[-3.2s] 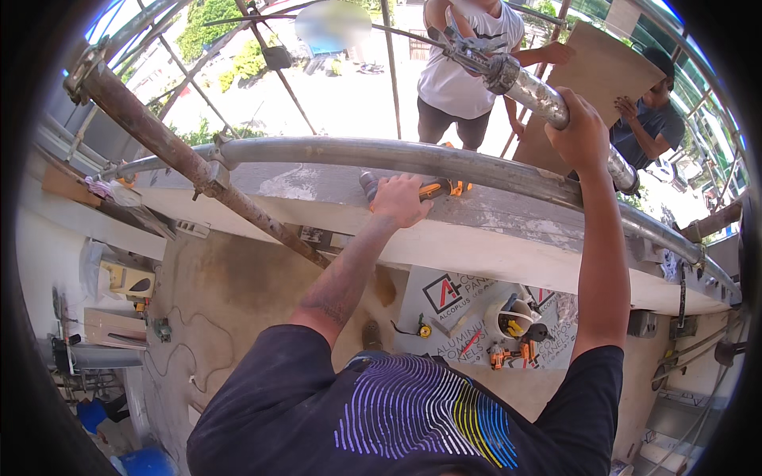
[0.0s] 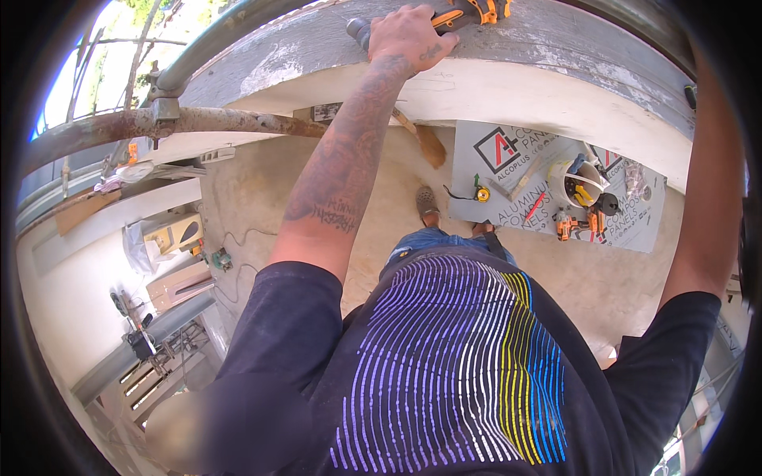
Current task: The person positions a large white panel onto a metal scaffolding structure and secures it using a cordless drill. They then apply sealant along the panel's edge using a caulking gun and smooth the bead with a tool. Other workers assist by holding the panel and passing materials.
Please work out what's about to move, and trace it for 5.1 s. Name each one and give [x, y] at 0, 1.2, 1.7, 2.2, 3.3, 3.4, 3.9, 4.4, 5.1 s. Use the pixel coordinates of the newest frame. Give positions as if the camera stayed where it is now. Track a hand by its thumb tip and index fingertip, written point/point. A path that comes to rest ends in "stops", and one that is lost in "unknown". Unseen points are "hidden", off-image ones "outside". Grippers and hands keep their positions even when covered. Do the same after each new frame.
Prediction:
orange and black cordless drill: [441, 19] [441, 21] [443, 37] [447, 42] [448, 45] [444, 46] [450, 44] [443, 42] [444, 41]
left hand: [453, 38]/[427, 23] [455, 40]/[427, 22] [452, 52]/[432, 32] [452, 59]/[437, 41] [452, 61]/[440, 39] [451, 61]/[439, 39] [454, 60]/[441, 42] [450, 59]/[438, 38] [448, 60]/[434, 38]

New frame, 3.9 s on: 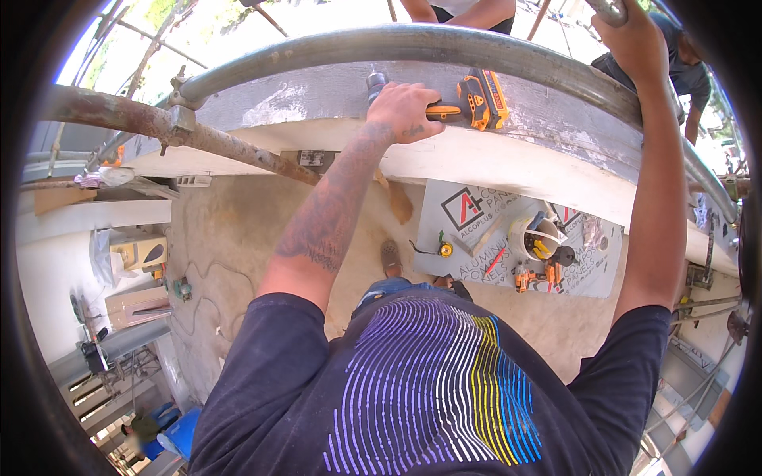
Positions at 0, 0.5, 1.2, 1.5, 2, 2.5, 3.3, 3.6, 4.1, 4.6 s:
metal caulking gun: [610, 10] outside outside outside outside [588, 0] outside outside outside [599, 3]
right hand: [611, 15]/outside [584, 13]/outside [586, 14]/outside [579, 13]/outside [576, 7]/outside [591, 14]/outside [594, 15]/outside [592, 14]/outside [594, 14]/outside [598, 17]/outside

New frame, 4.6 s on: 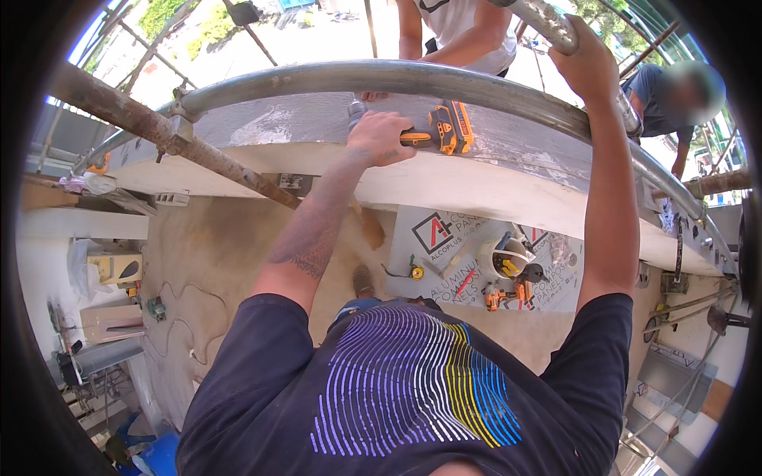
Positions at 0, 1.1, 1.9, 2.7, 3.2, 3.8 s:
metal caulking gun: [557, 31] [546, 32] [538, 30] [530, 23] [548, 28] [560, 32]
right hand: [555, 45]/[565, 17] [548, 45]/[550, 19] [541, 45]/[542, 20] [532, 39]/[538, 16] [564, 44]/[567, 17] [569, 47]/[574, 19]

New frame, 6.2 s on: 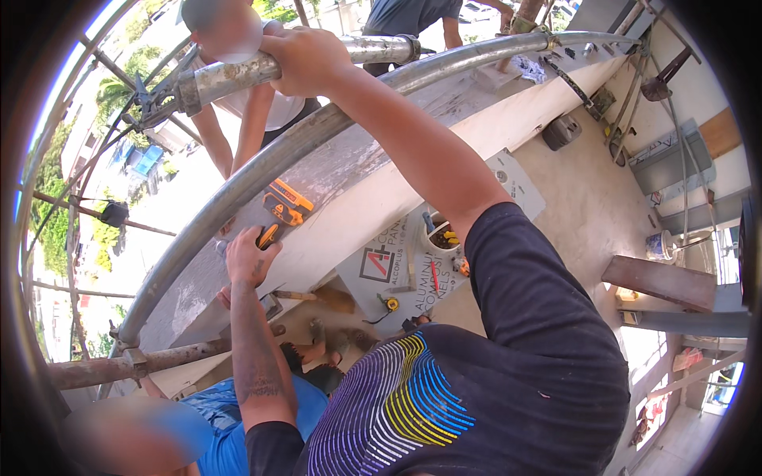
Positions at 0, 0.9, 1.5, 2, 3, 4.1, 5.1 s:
metal caulking gun: [262, 67] [279, 64] [277, 74] [276, 68] [279, 68] [249, 91] [249, 93]
left hand: [278, 245]/[264, 233] [283, 238]/[270, 229] [281, 240]/[268, 229] [284, 238]/[271, 229] [284, 238]/[273, 230] [146, 362]/[112, 321] [144, 241]/[149, 245]
right hand: [276, 73]/[261, 53] [292, 71]/[269, 48] [289, 76]/[263, 60] [294, 70]/[267, 50] [298, 66]/[272, 49] [273, 82]/[251, 70] [274, 88]/[252, 77]

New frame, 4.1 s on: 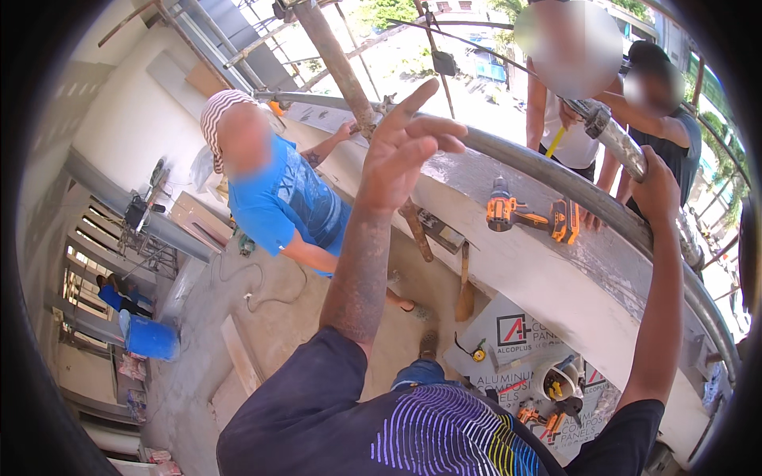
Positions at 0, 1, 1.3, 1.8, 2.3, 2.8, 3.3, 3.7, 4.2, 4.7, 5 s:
metal caulking gun: [631, 157] [630, 159] [628, 158] [627, 162] [613, 164] [608, 171] stops
left hand: [443, 139]/[456, 100] [486, 109]/[482, 114] [485, 112]/[480, 118] [490, 111]/[483, 118] [486, 109]/[479, 121] [484, 103]/[468, 102] [498, 99]/[438, 83] [502, 102]/[456, 84] [506, 103]/[468, 93] [502, 102]/[467, 96] [499, 97]/[468, 94]
right hand: [645, 175]/[644, 150] [642, 178]/[641, 154] [639, 181]/[638, 158] [639, 182]/[638, 161] [625, 193]/[622, 167] [615, 196]/[615, 173] [617, 200]/[616, 180] [612, 203]/[611, 182] [615, 207]/[609, 190] [618, 203]/[617, 180] [625, 200]/[624, 177]

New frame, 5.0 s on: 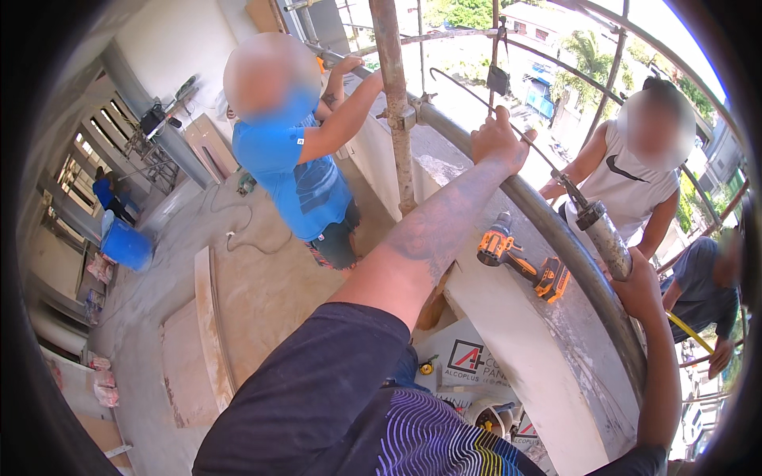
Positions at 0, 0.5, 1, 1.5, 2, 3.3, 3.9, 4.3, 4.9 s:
metal caulking gun: [613, 252] [610, 253] [611, 259] [612, 254] [608, 252] [679, 308] outside outside outside
left hand: [532, 134]/[503, 120] [527, 135]/[502, 117] [522, 141]/[503, 117] [513, 134]/[500, 109] [506, 127]/[496, 107] [494, 114]/[484, 108] [505, 122]/[494, 123] [506, 120]/[496, 120] [601, 166]/[595, 158]
right hand: [616, 281]/[624, 259] [608, 280]/[616, 258] [608, 283]/[612, 262] [611, 278]/[616, 256] [610, 268]/[615, 262] [691, 369]/[699, 345] outside outside outside

